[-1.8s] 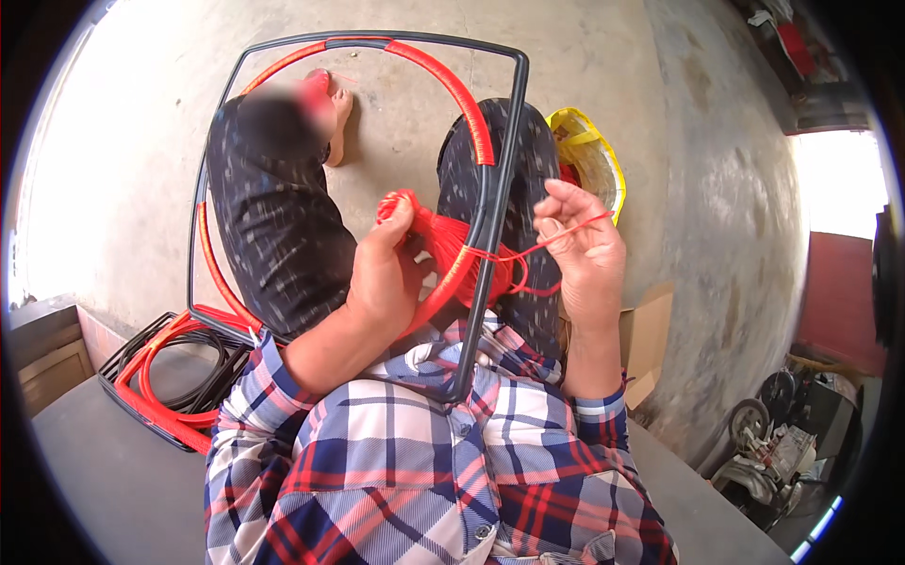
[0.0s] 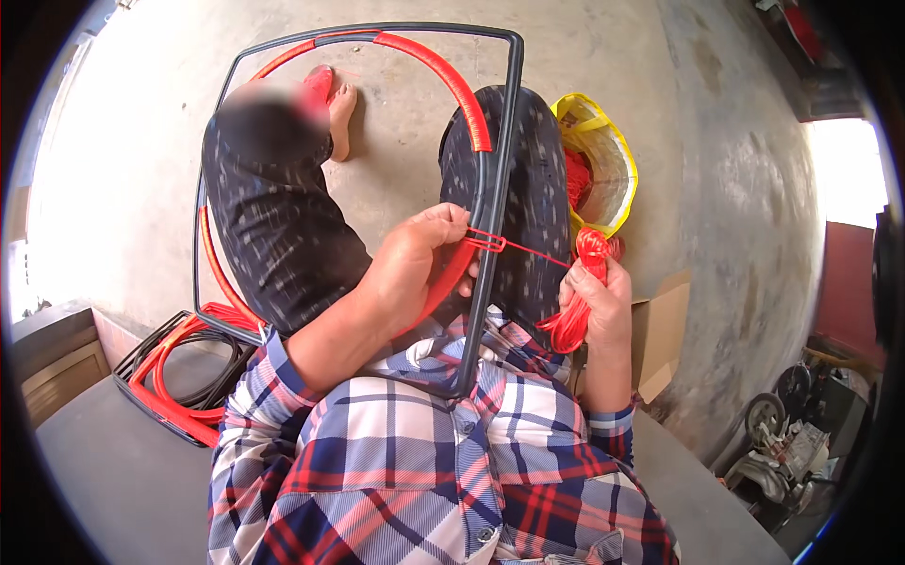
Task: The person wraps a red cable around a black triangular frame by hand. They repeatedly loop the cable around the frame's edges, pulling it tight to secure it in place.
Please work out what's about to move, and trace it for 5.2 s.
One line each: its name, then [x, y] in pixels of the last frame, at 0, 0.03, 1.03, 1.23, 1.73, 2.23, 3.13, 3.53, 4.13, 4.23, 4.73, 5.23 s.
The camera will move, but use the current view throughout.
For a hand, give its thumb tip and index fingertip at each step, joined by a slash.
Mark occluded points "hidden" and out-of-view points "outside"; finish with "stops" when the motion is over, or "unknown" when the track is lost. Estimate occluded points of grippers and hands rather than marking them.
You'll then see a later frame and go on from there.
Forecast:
bundle of red cord: [584, 287] [583, 288] [579, 286] [584, 281] [477, 209] [465, 203] [586, 267] [636, 281] [529, 302] [527, 289] [465, 235] [581, 294]
left hand: [453, 223]/[473, 229] [455, 223]/[472, 230] [470, 236]/[462, 241] [468, 233]/[464, 240] [444, 215]/[451, 197] [467, 238]/[478, 223] [479, 245]/[472, 236] [474, 236]/[472, 234] [440, 202]/[485, 208] [442, 198]/[493, 205] [429, 217]/[446, 200] [432, 201]/[453, 196]
right hand: [573, 265]/[570, 265] [575, 265]/[573, 267] [565, 268]/[568, 263] [575, 255]/[576, 251] [495, 217]/[497, 174] [504, 250]/[515, 223] [559, 243]/[571, 234] [636, 252]/[643, 242] [546, 307]/[537, 269] [510, 290]/[511, 235] [471, 244]/[479, 185] [600, 287]/[603, 284]

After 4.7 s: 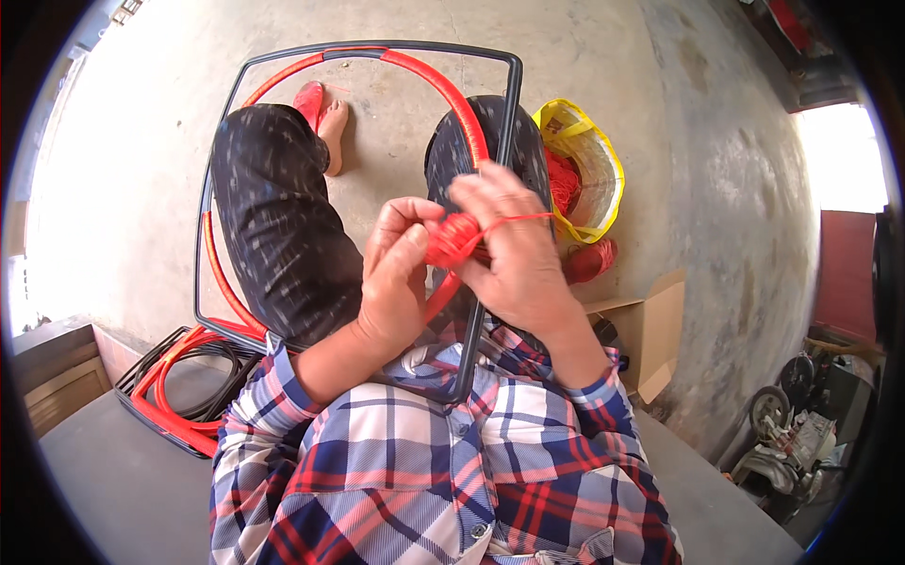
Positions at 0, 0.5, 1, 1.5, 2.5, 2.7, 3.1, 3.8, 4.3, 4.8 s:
bundle of red cord: [454, 240] [572, 295] [599, 273] [627, 273] [576, 295] [578, 289] [534, 200] [458, 212] [658, 296] [543, 281]
left hand: [418, 224]/[434, 207] [422, 209]/[442, 204] [436, 201]/[467, 197] [436, 211]/[470, 214] [450, 240]/[447, 243] [449, 240]/[447, 243] [428, 211]/[448, 209] [454, 233]/[480, 222] [457, 231]/[467, 239] [461, 236]/[468, 223]
right hand: [460, 249]/[466, 192] [590, 287]/[593, 284] [616, 240]/[615, 225] [624, 249]/[625, 235] [558, 279]/[562, 288] [560, 273]/[564, 279] [532, 218]/[542, 186] [510, 254]/[516, 233] [701, 266]/[683, 250] [527, 258]/[535, 247]

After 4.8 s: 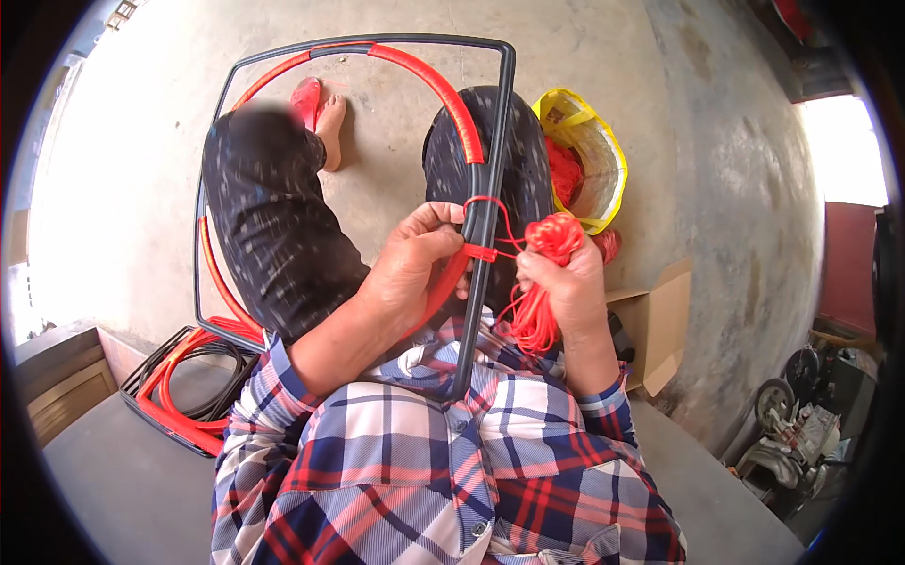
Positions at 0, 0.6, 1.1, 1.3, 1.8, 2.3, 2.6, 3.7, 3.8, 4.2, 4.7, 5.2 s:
bundle of red cord: [544, 275] [582, 262] [596, 298] [694, 272] [511, 263] [449, 231] [552, 204] [566, 276] [565, 277] [569, 276] [458, 211] [450, 201]
left hand: [460, 230]/[467, 217] [465, 243]/[466, 227] [466, 242]/[458, 237] [454, 216]/[467, 220] [446, 208]/[477, 211] [419, 219]/[428, 202] [413, 213]/[427, 194] [453, 229]/[457, 234] [451, 233]/[454, 239] [458, 232]/[458, 233] [430, 205]/[440, 186] [454, 236]/[461, 221]
right hand: [528, 252]/[536, 240] [574, 240]/[573, 233] [604, 273]/[612, 252] [710, 244]/[711, 230] [505, 276]/[502, 213] [454, 239]/[460, 182] [599, 196]/[588, 176] [541, 256]/[549, 266] [542, 256]/[550, 267] [550, 255]/[557, 262] [482, 220]/[478, 181] [492, 243]/[501, 219]

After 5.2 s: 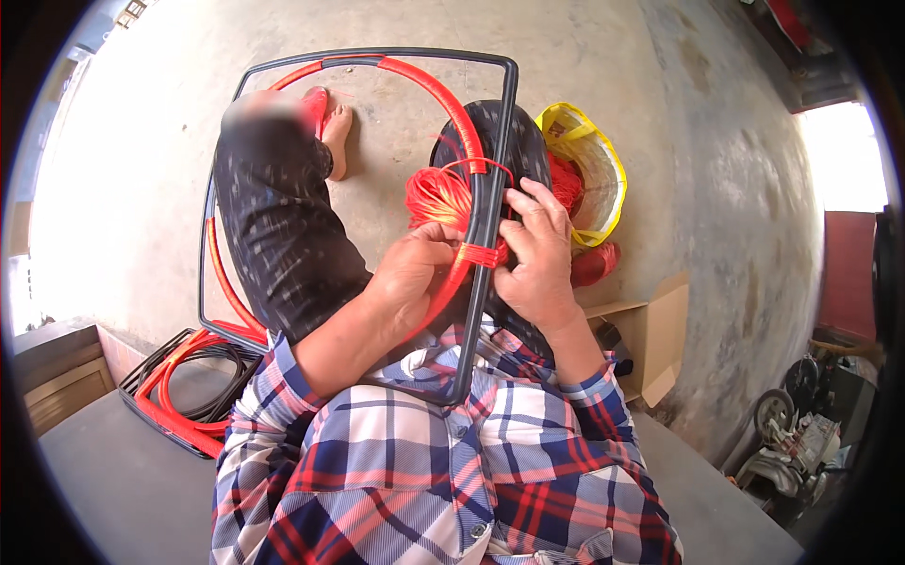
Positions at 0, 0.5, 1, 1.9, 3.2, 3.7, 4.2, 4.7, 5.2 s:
bundle of red cord: [452, 212] [544, 230] [526, 251] [668, 279] [642, 276] [528, 284] [494, 226] [617, 316] [567, 273]
left hand: [456, 246]/[463, 231] [462, 235]/[474, 237] [470, 245]/[472, 203] [454, 240]/[451, 207] [436, 204]/[471, 220] [463, 233]/[477, 232] [447, 249]/[448, 222] [438, 207]/[457, 206] [442, 202]/[481, 211]
right hand: [492, 253]/[501, 229] [585, 265]/[576, 238] [573, 266]/[548, 243] [733, 276]/[717, 255] [661, 278]/[654, 250] [525, 243]/[531, 182] [467, 239]/[469, 203] [636, 282]/[629, 277] [550, 252]/[539, 228]

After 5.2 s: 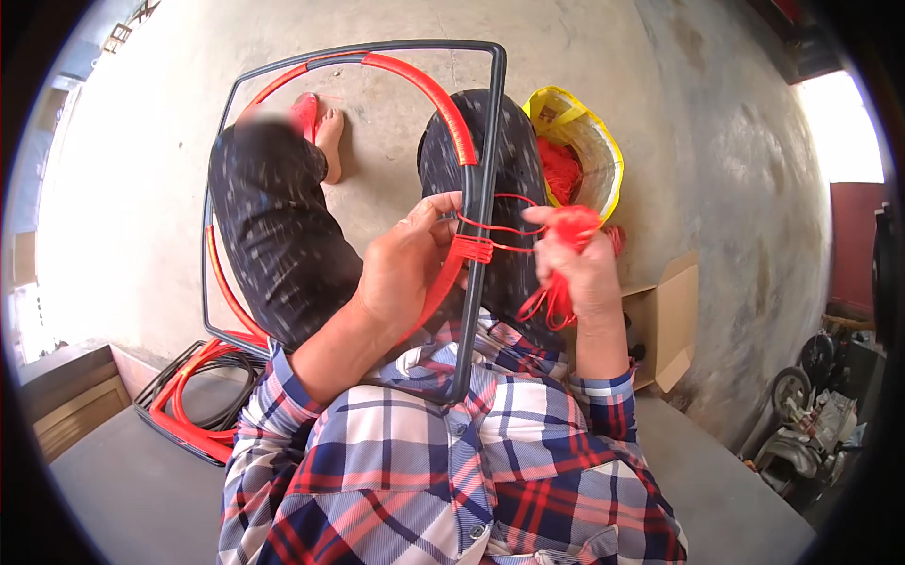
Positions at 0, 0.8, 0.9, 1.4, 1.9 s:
bundle of red cord: [566, 260] [543, 265] [552, 263] [573, 279] [549, 188]
left hand: [428, 196]/[471, 202] [436, 229]/[469, 218] [436, 233]/[467, 221] [447, 232]/[451, 237] [428, 211]/[450, 216]
right hand: [545, 239]/[534, 215] [530, 248]/[527, 245] [532, 241]/[534, 248] [549, 259]/[555, 280] [541, 200]/[546, 163]

